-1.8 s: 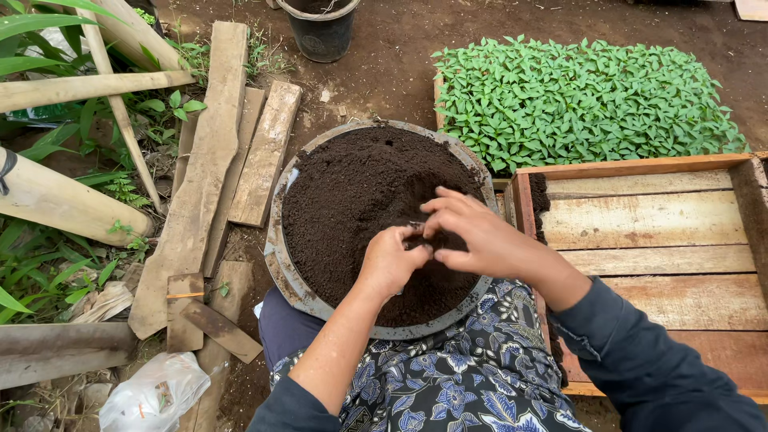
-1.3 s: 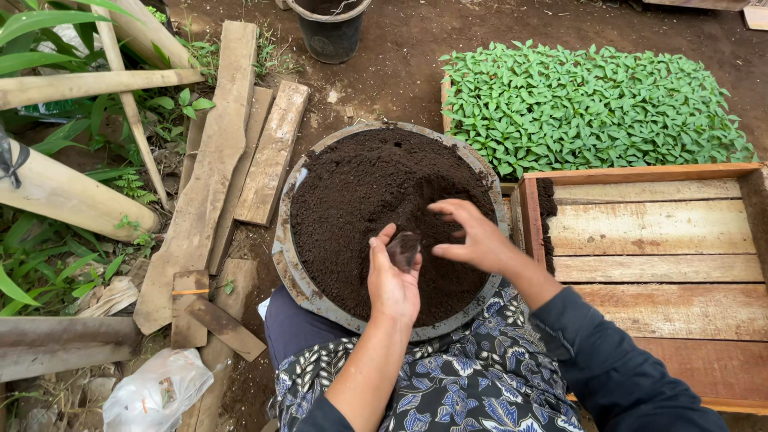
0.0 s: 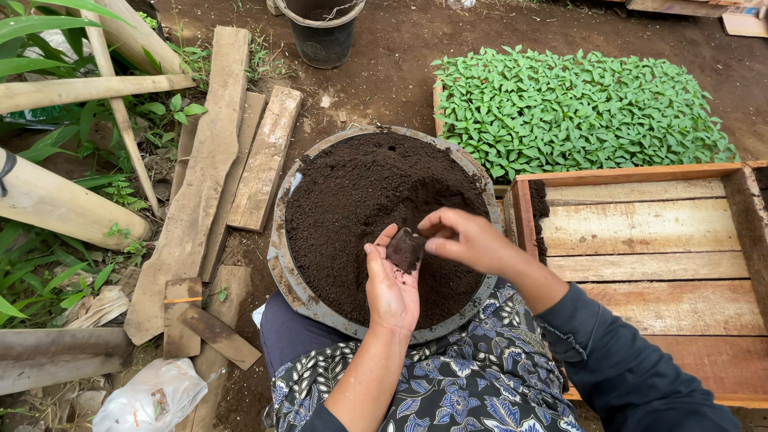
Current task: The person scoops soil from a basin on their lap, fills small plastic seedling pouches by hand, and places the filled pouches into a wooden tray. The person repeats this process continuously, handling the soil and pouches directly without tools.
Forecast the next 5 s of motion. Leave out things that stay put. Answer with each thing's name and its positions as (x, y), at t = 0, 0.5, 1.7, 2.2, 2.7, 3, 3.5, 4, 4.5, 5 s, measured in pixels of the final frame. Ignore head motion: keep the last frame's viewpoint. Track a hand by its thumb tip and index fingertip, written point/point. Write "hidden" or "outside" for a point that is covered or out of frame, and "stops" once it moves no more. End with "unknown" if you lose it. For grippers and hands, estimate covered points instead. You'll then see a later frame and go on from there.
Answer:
small clear plastic seedling pouch: (406, 250) (443, 241) (540, 226) hidden hidden hidden hidden hidden hidden hidden
small clear plastic seedling pouch: hidden (391, 284) (407, 277) (433, 284) (418, 283) (415, 283) (401, 276) (411, 267) (421, 250) (427, 243)
left hand: (363, 245)/(393, 229) (406, 238)/(424, 217) (397, 288)/(397, 281) (416, 277)/(420, 275) (415, 283)/(406, 286) (435, 296)/(409, 274) (389, 267)/(391, 271) (404, 271)/(410, 256) (433, 254)/(420, 268) (413, 239)/(407, 221)
right hand: (428, 245)/(421, 228) (431, 253)/(435, 223) (535, 224)/(551, 213) (436, 278)/(419, 247) (417, 272)/(416, 287) (419, 280)/(422, 281) (417, 273)/(415, 276) (437, 201)/(420, 205) (445, 180)/(426, 199) (431, 249)/(435, 241)

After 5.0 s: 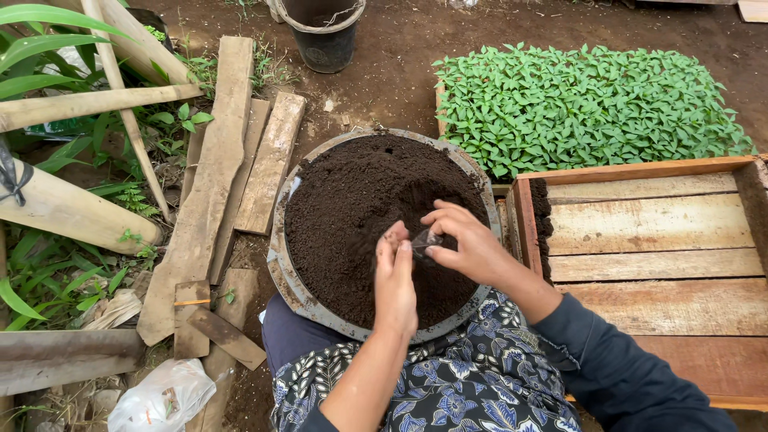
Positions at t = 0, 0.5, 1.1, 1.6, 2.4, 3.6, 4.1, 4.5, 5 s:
small clear plastic seedling pouch: (421, 246) (381, 251) (397, 251) (387, 260) (398, 256) (546, 242) hidden hidden hidden
left hand: (407, 242)/(402, 225) (345, 245)/(368, 235) (353, 245)/(384, 237) (351, 249)/(375, 245) (350, 251)/(385, 230) (388, 258)/(400, 247) (344, 278)/(351, 266) (310, 269)/(315, 255) (291, 193)/(281, 183)
right hand: (427, 251)/(431, 243) (407, 245)/(411, 217) (411, 237)/(401, 230) (429, 272)/(428, 232) (405, 243)/(405, 237) (546, 247)/(553, 235) (522, 232)/(534, 207) (375, 368)/(347, 335) (421, 270)/(410, 272)

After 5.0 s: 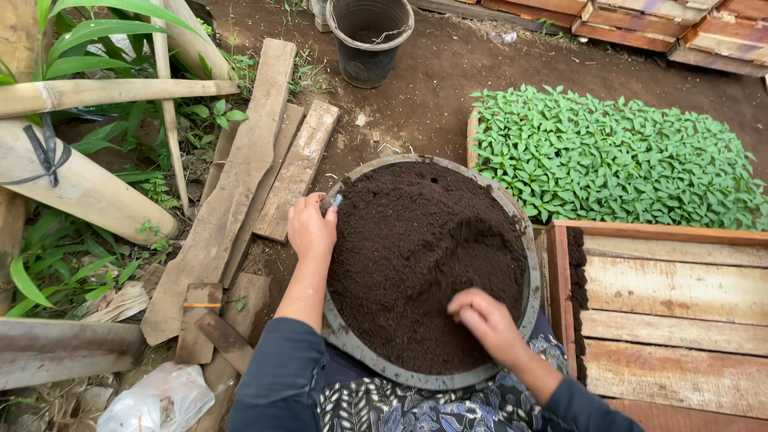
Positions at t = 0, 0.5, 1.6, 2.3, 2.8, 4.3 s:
small clear plastic seedling pouch: (332, 202) (333, 196) (475, 334) (452, 301) (464, 315) (421, 301)
left hand: (331, 210)/(322, 198) (322, 195)/(326, 189) (485, 356)/(465, 327) (438, 305)/(440, 305) (463, 322)/(466, 307) (384, 291)/(413, 283)
right hand: (463, 311)/(450, 312) (450, 335)/(441, 335) (470, 320)/(472, 324) (497, 283)/(494, 267) (499, 234)/(470, 233) (450, 292)/(452, 254)

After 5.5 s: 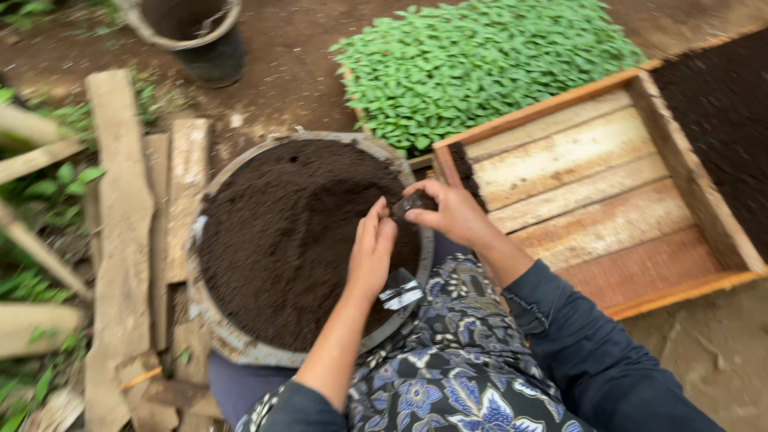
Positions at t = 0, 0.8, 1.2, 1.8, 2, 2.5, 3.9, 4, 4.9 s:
small clear plastic seedling pouch: (414, 206) (481, 221) hidden hidden hidden hidden hidden hidden hidden
small clear plastic seedling pouch: (401, 290) (412, 252) (405, 258) (360, 266) (342, 278) (319, 284) (299, 276) (299, 277) (321, 265)
left hand: (390, 223)/(381, 201) (409, 251)/(409, 244) (385, 258)/(392, 248) (373, 287)/(352, 273) (324, 269)/(337, 279) (304, 293)/(314, 280) (268, 282)/(279, 265) (257, 284)/(286, 263) (264, 281)/(310, 244)
right hand: (404, 218)/(404, 191) (481, 225)/(489, 211) (430, 230)/(420, 205) (361, 273)/(364, 268) (348, 279)/(351, 275) (370, 216)/(361, 208) (354, 267)/(348, 218) (328, 260)/(329, 223) (327, 248)/(319, 230)

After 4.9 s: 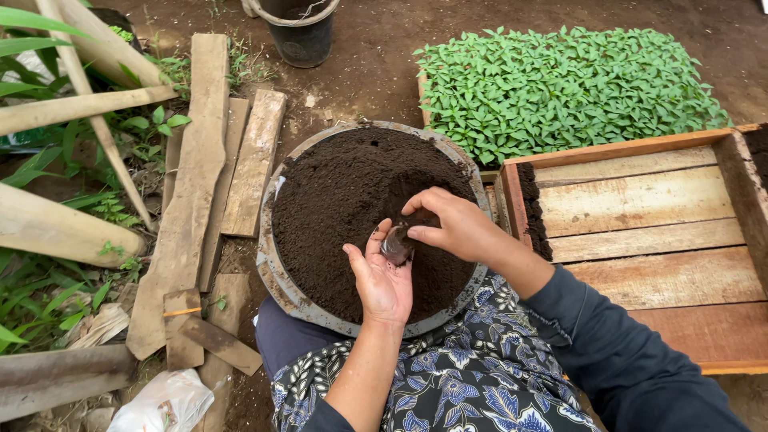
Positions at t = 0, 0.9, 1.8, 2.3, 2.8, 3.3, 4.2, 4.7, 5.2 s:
small clear plastic seedling pouch: (397, 245) (577, 265) hidden hidden hidden hidden hidden hidden hidden
small clear plastic seedling pouch: hidden hidden hidden hidden (278, 179) (277, 187) (259, 195) (372, 303) (393, 288)
left hand: (341, 247)/(388, 224) (425, 230)/(437, 224) (414, 269)/(417, 255) (306, 230)/(308, 225) (285, 187)/(275, 190) (262, 186)/(261, 189) (251, 199)/(250, 209) (367, 307)/(367, 295) (392, 293)/(378, 276)
right hand: (409, 230)/(405, 212) (566, 269)/(575, 262) (517, 254)/(527, 221) (396, 294)/(386, 271) (410, 256)/(402, 235) (406, 249)/(400, 229) (413, 254)/(405, 230) (392, 317)/(382, 312) (412, 278)/(402, 265)

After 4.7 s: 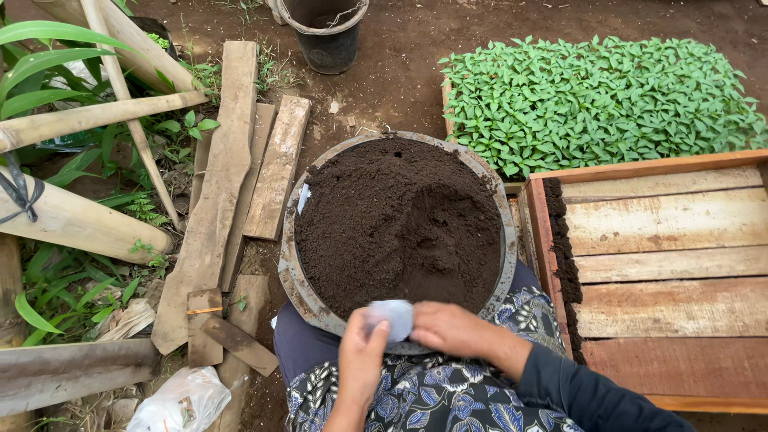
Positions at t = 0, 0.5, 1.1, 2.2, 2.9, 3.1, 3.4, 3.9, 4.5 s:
small clear plastic seedling pouch: (390, 319) (412, 304) (425, 293) (424, 284) (433, 275) (434, 270) (429, 261) (394, 263) (402, 257)
left hand: (385, 324)/(385, 311) (410, 310)/(396, 291) (420, 287)/(420, 281) (408, 271)/(406, 270) (438, 280)/(428, 265) (441, 273)/(434, 285) (436, 257)/(430, 234) (369, 254)/(382, 247) (352, 255)/(391, 244)
right hand: (410, 335)/(399, 328) (431, 295)/(421, 281) (431, 283)/(433, 284) (443, 259)/(442, 247) (452, 189)/(430, 196) (442, 199)/(426, 213) (443, 274)/(442, 262) (451, 267)/(450, 218) (418, 249)/(403, 235)

